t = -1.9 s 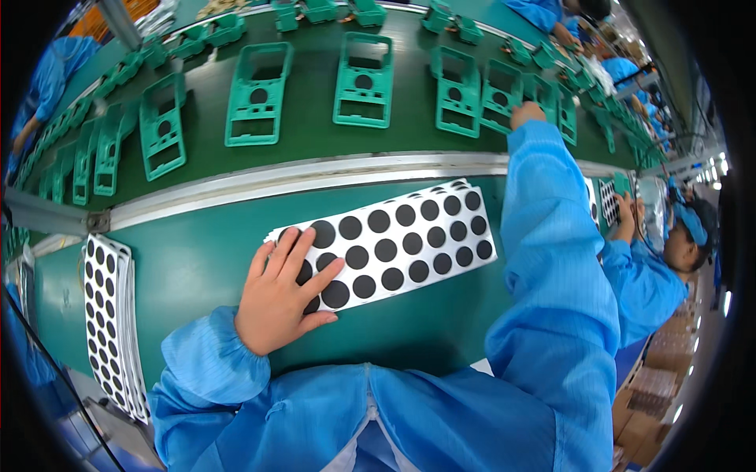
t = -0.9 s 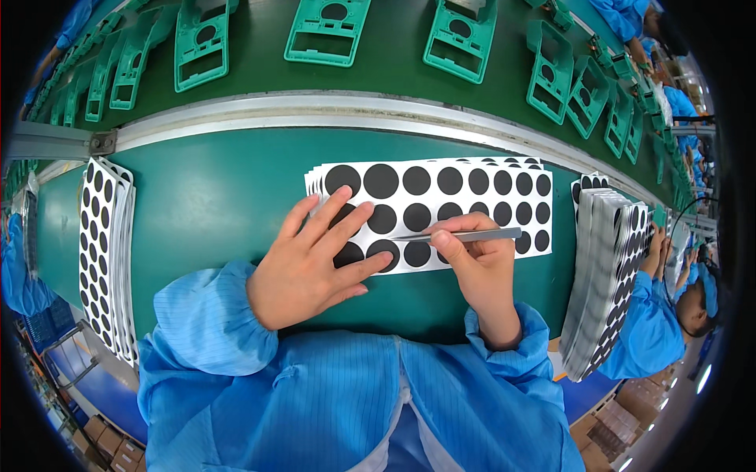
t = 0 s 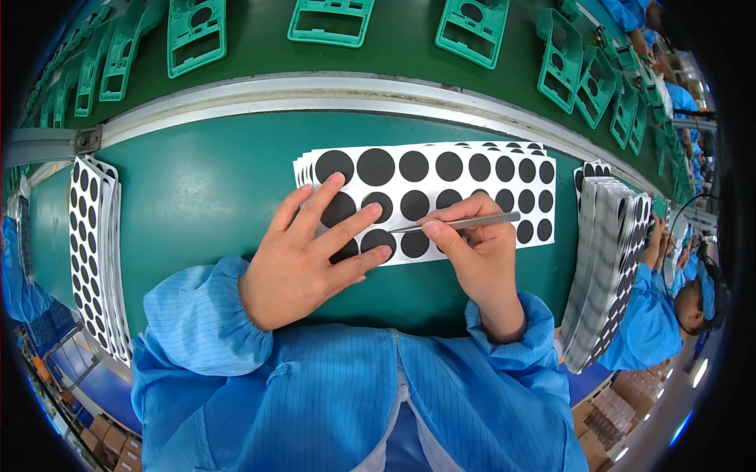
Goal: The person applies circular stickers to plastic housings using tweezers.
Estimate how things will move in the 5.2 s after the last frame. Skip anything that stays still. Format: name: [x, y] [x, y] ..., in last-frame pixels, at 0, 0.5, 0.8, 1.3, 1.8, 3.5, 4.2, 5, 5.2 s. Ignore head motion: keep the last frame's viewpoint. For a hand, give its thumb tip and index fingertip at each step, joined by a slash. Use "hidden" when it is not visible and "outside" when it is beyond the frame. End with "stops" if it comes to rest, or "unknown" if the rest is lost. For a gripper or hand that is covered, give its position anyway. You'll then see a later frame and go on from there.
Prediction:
metal tweezers: [458, 223] [413, 287] [484, 338] [553, 224] [547, 239] hidden [459, 262] [463, 250] [462, 252]
green plastic housing: [472, 15] [472, 15] [472, 15] [474, 15] [435, 156] [387, 189] stops
black ring sticker: [378, 245] [376, 247] [384, 327] [474, 192] [462, 211] hidden [384, 203] stops
left hand: [347, 280]/[383, 255] [348, 269]/[375, 240] [332, 288]/[375, 247] [453, 1]/outside [360, 187]/[385, 139] [340, 259]/[360, 231] [337, 259]/[362, 230] [351, 240]/[380, 212] [355, 227]/[388, 196]
right hand: [426, 230]/[432, 223] [397, 296]/[415, 296] [447, 354]/[480, 343] [557, 221]/[560, 217] [555, 239]/[554, 236] unknown

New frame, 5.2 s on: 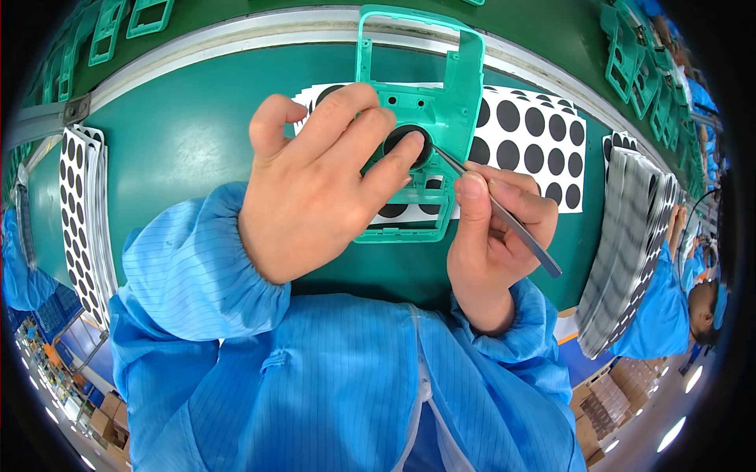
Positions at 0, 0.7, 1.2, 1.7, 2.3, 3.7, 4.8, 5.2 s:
metal tweezers: [497, 210] [509, 217] [501, 208] [509, 184] hidden [460, 105] [410, 163] [408, 183]
stack of white sheets with black round stickers: [451, 151] [451, 151] [451, 151] [451, 151] [451, 151] [453, 162] [461, 165] [461, 165]
green plastic housing: [413, 130] [414, 126] [417, 123] [417, 119] [420, 118] [600, 26] stops
left hand: [371, 178]/[411, 141] [371, 173]/[417, 142] [377, 184]/[411, 157] [378, 190]/[403, 174] [380, 196]/[423, 147] [357, 201]/[374, 129] [350, 185]/[360, 124] [351, 184]/[363, 117]
right hand: [454, 183]/[489, 188] [465, 200]/[504, 198] [455, 183]/[479, 183] [456, 172]/[469, 173] [446, 171]/[456, 186] [433, 91]/[442, 95] [388, 158]/[401, 149] [380, 180]/[398, 172]

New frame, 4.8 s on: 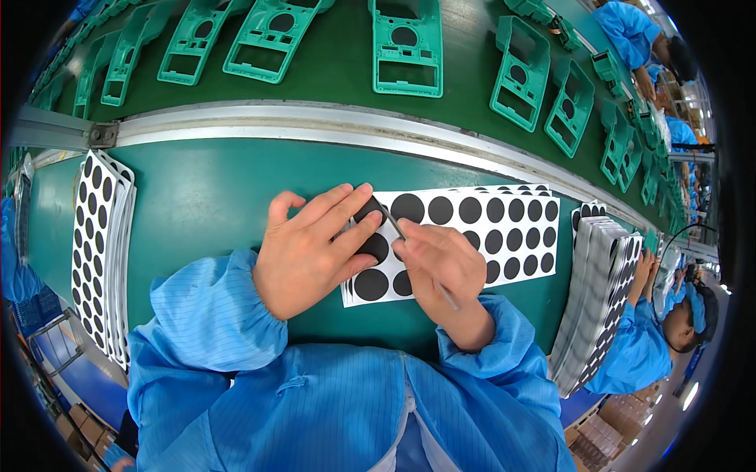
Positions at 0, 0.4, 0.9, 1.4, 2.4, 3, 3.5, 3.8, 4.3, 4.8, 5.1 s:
metal tweezers: [413, 253] [410, 267] [546, 269] [545, 261] [450, 296] [447, 299] [444, 298] [444, 297] [448, 286] [452, 278] [447, 283]
green plastic housing: [405, 38] [405, 38] [405, 38] [418, 79] [382, 220] stops
black ring sticker: [367, 212] [370, 216] [472, 249] [491, 228] [379, 244] [378, 242] stops
left hand: [362, 263]/[375, 216] [362, 262]/[378, 211] [380, 161]/[396, 108] [384, 71]/[393, 57] [346, 292]/[361, 269] [343, 292]/[361, 270] [341, 292]/[359, 270] [343, 291]/[358, 268] [339, 294]/[357, 270] [352, 267]/[375, 233] [350, 262]/[378, 230]
right hand: [396, 246]/[408, 243] [388, 262]/[404, 259] [544, 276]/[558, 267] [556, 261]/[555, 257] [422, 290]/[457, 291] [418, 290]/[451, 293] [414, 290]/[449, 292] [411, 289]/[446, 288] [415, 272]/[444, 271] [418, 261]/[444, 260] [410, 265]/[436, 263]

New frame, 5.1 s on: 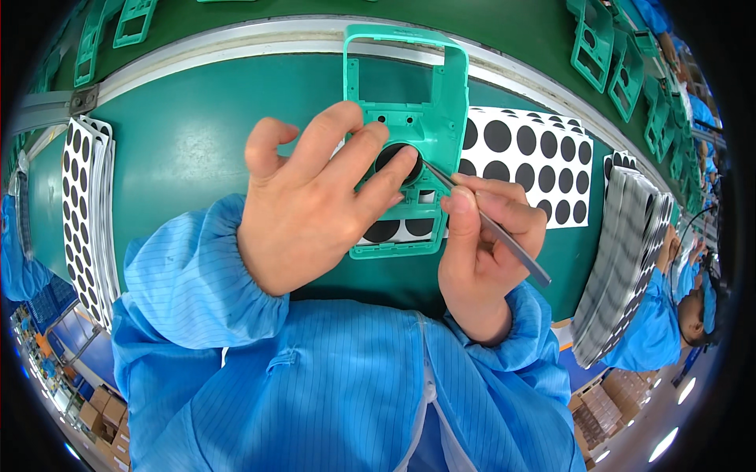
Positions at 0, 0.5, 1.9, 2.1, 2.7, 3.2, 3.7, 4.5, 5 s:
metal tweezers: [488, 222] [496, 180] [476, 129] [476, 127] [471, 123] [471, 121] [472, 119] [471, 120] [495, 133]
left hand: [366, 197]/[402, 155] [360, 206]/[400, 158] [359, 216]/[388, 171] [358, 217]/[387, 171] [354, 217]/[371, 187] [355, 217]/[371, 186] [357, 218]/[371, 183] [352, 219]/[377, 186] [355, 211]/[387, 185]
right hand: [443, 199]/[475, 197] [459, 184]/[468, 172] [436, 158]/[447, 143] [434, 157]/[447, 144] [429, 150]/[447, 138] [430, 146]/[450, 137] [434, 140]/[454, 130] [430, 147]/[447, 139] [445, 156]/[456, 147]

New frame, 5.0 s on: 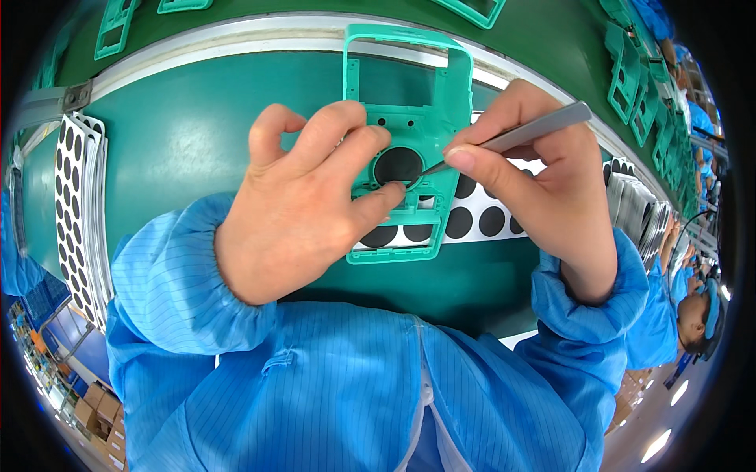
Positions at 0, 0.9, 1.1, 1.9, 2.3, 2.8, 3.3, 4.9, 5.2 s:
metal tweezers: [499, 143] [482, 191] [611, 83] [494, 168] [522, 151] [513, 145] [509, 143] [452, 217] [534, 283]
green plastic housing: [403, 146] [420, 139] [573, 42] [619, 58] stops
black ring sticker: [398, 168] [413, 159] [570, 45] hidden hidden hidden hidden hidden hidden
black ring sticker: hidden hidden hidden [427, 129] [427, 129] [427, 129] [427, 129] [424, 139] [498, 249]
left hand: [352, 216]/[385, 191] [382, 226]/[426, 160] [392, 232]/[444, 161] [362, 238]/[394, 192] [377, 225]/[413, 174] [392, 216]/[431, 158] [392, 217]/[429, 154] [392, 219]/[420, 139] [377, 213]/[422, 139]
right hand: [447, 164]/[458, 156] [466, 189]/[480, 207] [586, 82]/[586, 110] [484, 153]/[465, 157] [496, 138]/[503, 136] [493, 131]/[501, 134] [482, 134]/[488, 137] [428, 200]/[443, 192] [510, 295]/[563, 280]

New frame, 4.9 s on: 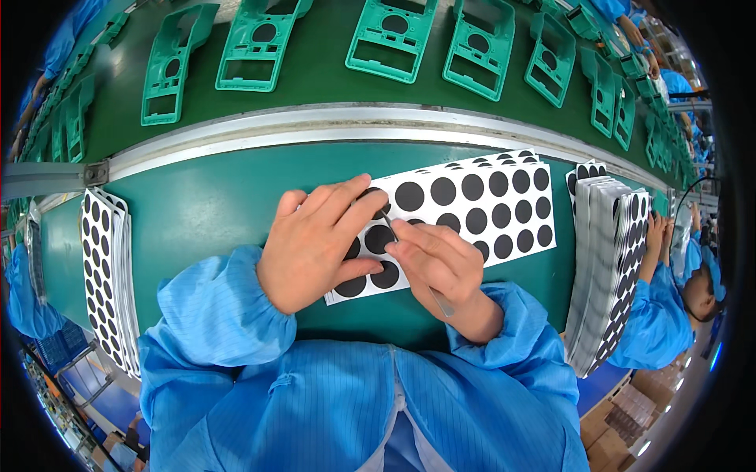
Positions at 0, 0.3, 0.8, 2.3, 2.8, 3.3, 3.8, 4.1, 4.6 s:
metal tweezers: [413, 262] [480, 308] [568, 228] [440, 273] [436, 274] [436, 277] [432, 275] [431, 272] [436, 262]
green plastic housing: [478, 44] [478, 44] [485, 41] [359, 207] stops
black ring sticker: [373, 204] [414, 287] [517, 185] [353, 226] [350, 225] stops
left hand: [369, 269]/[378, 201] [354, 265]/[380, 201] [454, 31]/[460, 17] [332, 280]/[344, 252] stops
right hand: [394, 250]/[400, 243] [462, 321]/[505, 302] [572, 221]/[572, 221] [413, 267]/[445, 261] [410, 268]/[440, 263] [406, 269]/[436, 265] [403, 268]/[429, 260] [399, 262]/[422, 254] [400, 246]/[423, 242]

